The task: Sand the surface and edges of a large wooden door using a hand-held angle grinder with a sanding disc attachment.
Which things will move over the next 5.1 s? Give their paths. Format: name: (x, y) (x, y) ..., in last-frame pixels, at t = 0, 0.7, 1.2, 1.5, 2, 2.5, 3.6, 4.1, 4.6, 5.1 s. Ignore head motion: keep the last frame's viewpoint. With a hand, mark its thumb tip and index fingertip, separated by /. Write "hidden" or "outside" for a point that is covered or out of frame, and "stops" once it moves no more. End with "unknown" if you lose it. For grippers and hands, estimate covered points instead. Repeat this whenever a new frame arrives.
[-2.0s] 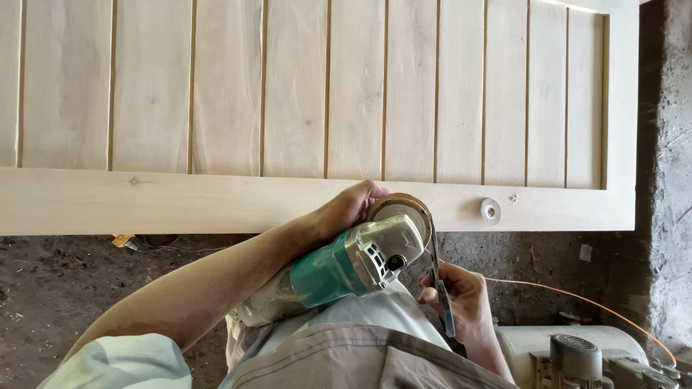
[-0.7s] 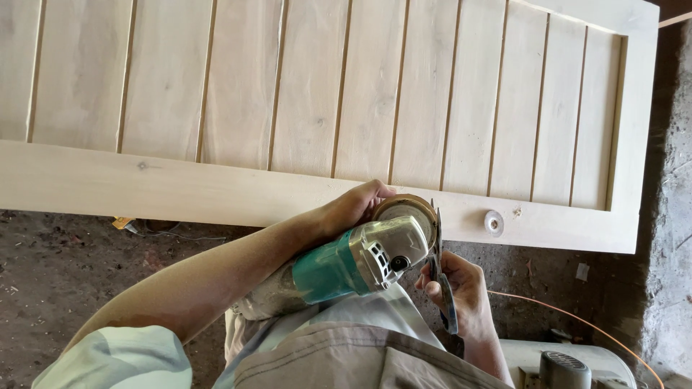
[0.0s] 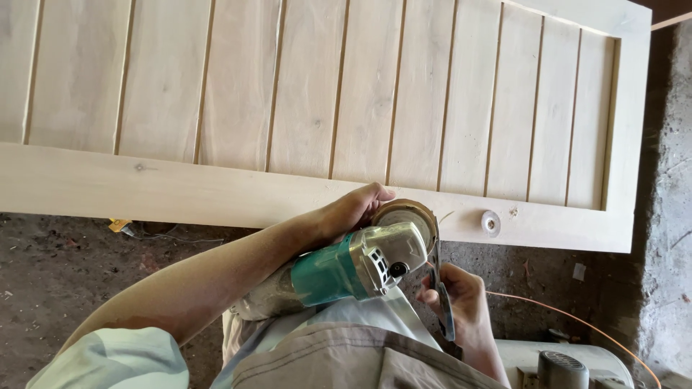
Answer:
dark-handled scissors: (439, 283) (441, 278) (438, 272) (437, 271) (441, 279) (436, 269) (435, 270) (436, 276) (433, 272) (437, 277)
thin curled sandpaper strip: hidden hidden hidden hidden hidden (456, 221) (452, 220) (453, 227) (446, 228) (440, 208)
left hand: (392, 194)/(394, 230) (393, 191)/(397, 231) (391, 195)/(393, 228) (392, 191)/(403, 225) (390, 191)/(402, 216) (393, 190)/(399, 221) (394, 195)/(394, 219) (390, 191)/(385, 217) (391, 195)/(393, 223) (389, 194)/(396, 222)
right hand: (425, 294)/(424, 285) (424, 292)/(429, 286) (429, 288)/(424, 275) (427, 285)/(425, 278) (427, 290)/(430, 286) (427, 284)/(421, 272) (426, 285)/(423, 275) (423, 291)/(426, 284) (425, 290)/(422, 278) (423, 292)/(428, 287)

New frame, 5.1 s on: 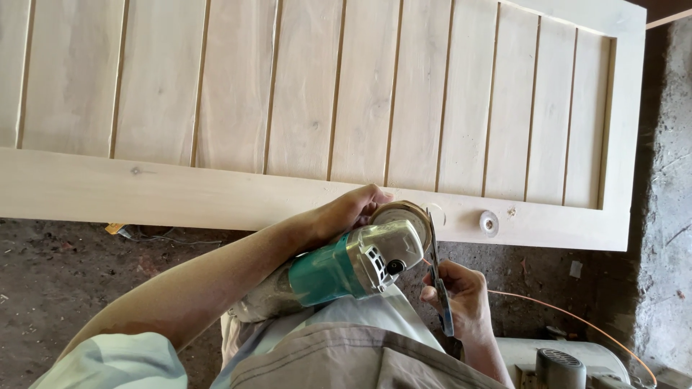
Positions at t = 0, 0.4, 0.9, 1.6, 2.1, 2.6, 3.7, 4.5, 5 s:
teal angle grinder: (328, 271) (330, 272) (329, 273) (344, 286) (332, 284) (324, 279) (325, 277) (304, 240) (274, 220)
dark-handled scissors: (437, 277) (436, 271) (435, 281) (437, 308) (433, 306) (430, 284) (437, 283) (426, 229) (412, 206)
thin curled sandpaper strip: (439, 207) (421, 200) (434, 202) (453, 236) (449, 226) (435, 205) (445, 205) (368, 224) (330, 232)
left hand: (388, 195)/(395, 222) (395, 202)/(403, 230) (393, 200)/(392, 229) (416, 228)/(426, 257) (398, 217)/(401, 249) (392, 208)/(395, 242) (392, 207)/(403, 236) (330, 182)/(352, 216) (302, 182)/(293, 173)
right hand: (423, 292)/(428, 287) (426, 288)/(422, 277) (421, 294)/(423, 287) (425, 317)/(424, 313) (419, 312)/(421, 312) (417, 300)/(416, 293) (427, 299)/(427, 293) (416, 235)/(423, 250) (403, 223)/(412, 216)

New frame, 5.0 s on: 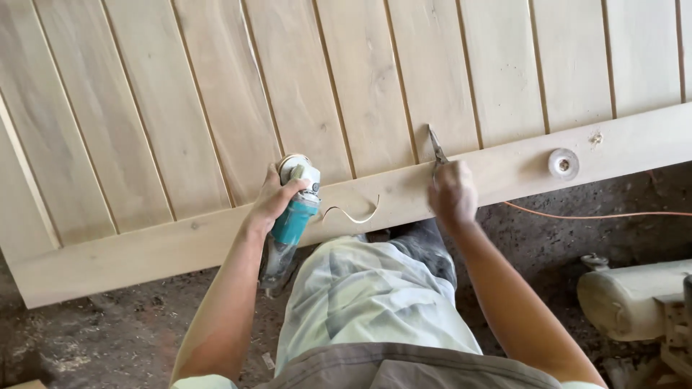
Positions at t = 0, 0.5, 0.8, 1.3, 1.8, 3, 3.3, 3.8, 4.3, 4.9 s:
teal angle grinder: (290, 224) (331, 183) (343, 176) (340, 200) (364, 151) stops
dark-handled scissors: (439, 159) (456, 178) stops
worn round sanding disc: (562, 164) (562, 164) (562, 164) (550, 190) outside outside outside stops
thin curled sandpaper strip: (351, 217) (400, 208) (598, 222) (646, 297) outside outside outside hidden hidden hidden
left hand: (304, 178)/(297, 166) (348, 169)/(328, 133) (357, 174)/(338, 136) (372, 193)/(370, 155) (397, 195)/(382, 166) (547, 327)/(538, 324) (547, 314)/(537, 311) (490, 334)/(482, 328) (455, 375)/(447, 372) (322, 341)/(321, 345)
right hand: (431, 181)/(439, 171) (404, 218)/(401, 218) (580, 205)/(553, 211) (526, 186)/(548, 195) outside outside outside outside outside (495, 328)/(494, 326)

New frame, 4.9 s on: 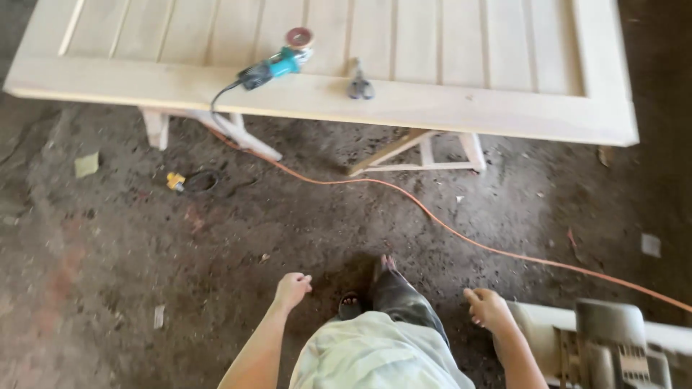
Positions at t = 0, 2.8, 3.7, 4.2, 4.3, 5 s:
teal angle grinder: (277, 65) (446, 287) (394, 252) (368, 180) (366, 175) (420, 182)
left hand: (312, 277)/(309, 285) (426, 311)/(432, 299) (331, 306)/(350, 279) (326, 235)/(332, 214) (328, 226)/(332, 206) (301, 212)/(298, 210)
right hand: (465, 294)/(466, 301) outside (423, 255)/(407, 230) (391, 180)/(380, 177) (387, 173)/(378, 173) (412, 180)/(438, 188)

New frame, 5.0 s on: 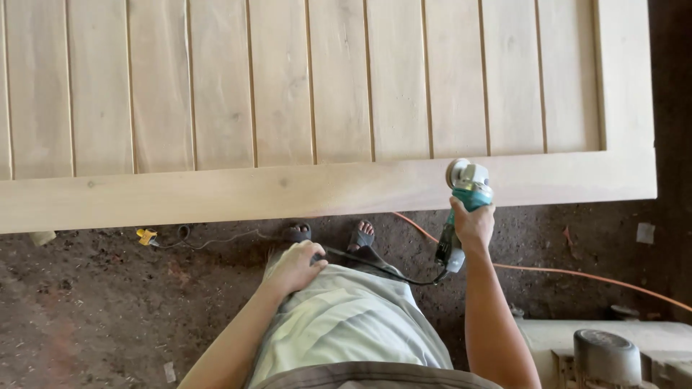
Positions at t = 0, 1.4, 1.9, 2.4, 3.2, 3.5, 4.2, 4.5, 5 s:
teal angle grinder: (465, 211) (399, 211) (368, 197) (377, 212) (328, 223) (364, 234) (409, 228) (349, 230) (370, 209)
left hand: (327, 266)/(323, 258) (277, 207)/(265, 178) (272, 208)/(256, 179) (268, 208)/(252, 179) (263, 200)/(256, 174) (290, 192)/(285, 166) (317, 202)/(313, 172) (280, 188)/(275, 162) (299, 199)/(293, 171)
right hand: (452, 201)/(483, 206) (384, 218)/(414, 206) (353, 199)/(384, 192) (362, 221)/(390, 207) (321, 234)/(342, 217) (349, 247)/(375, 231) (394, 232)/(427, 232) (341, 242)/(366, 224) (363, 224)/(385, 205)

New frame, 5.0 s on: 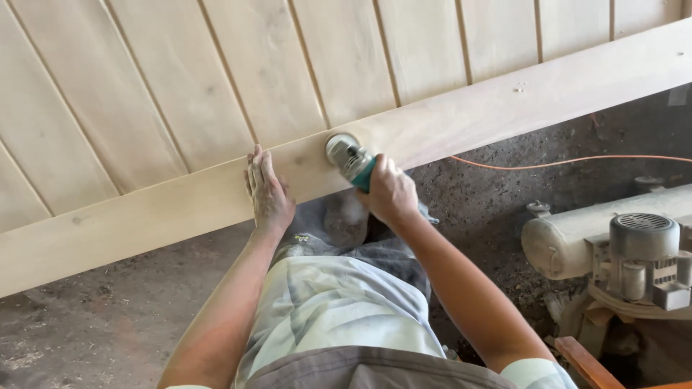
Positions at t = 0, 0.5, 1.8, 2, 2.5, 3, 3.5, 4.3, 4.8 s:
teal angle grinder: (365, 174) (443, 140) (630, 78) (626, 100) (565, 117) (490, 144) (360, 178) (427, 173) (431, 159)
left hand: (281, 182)/(264, 151) (365, 166)/(332, 133) (330, 158)/(280, 133) (330, 157)/(281, 131) (346, 145)/(314, 114) (329, 150)/(295, 115) (272, 179)/(234, 163) (358, 150)/(329, 121) (337, 161)/(314, 134)
right hand: (360, 193)/(381, 166) (434, 151)/(462, 134) (605, 73)/(659, 73) (606, 94)/(655, 98) (545, 117)/(588, 113) (474, 151)/(507, 142) (355, 189)/(376, 170) (415, 182)/(440, 160) (421, 167)/(449, 152)

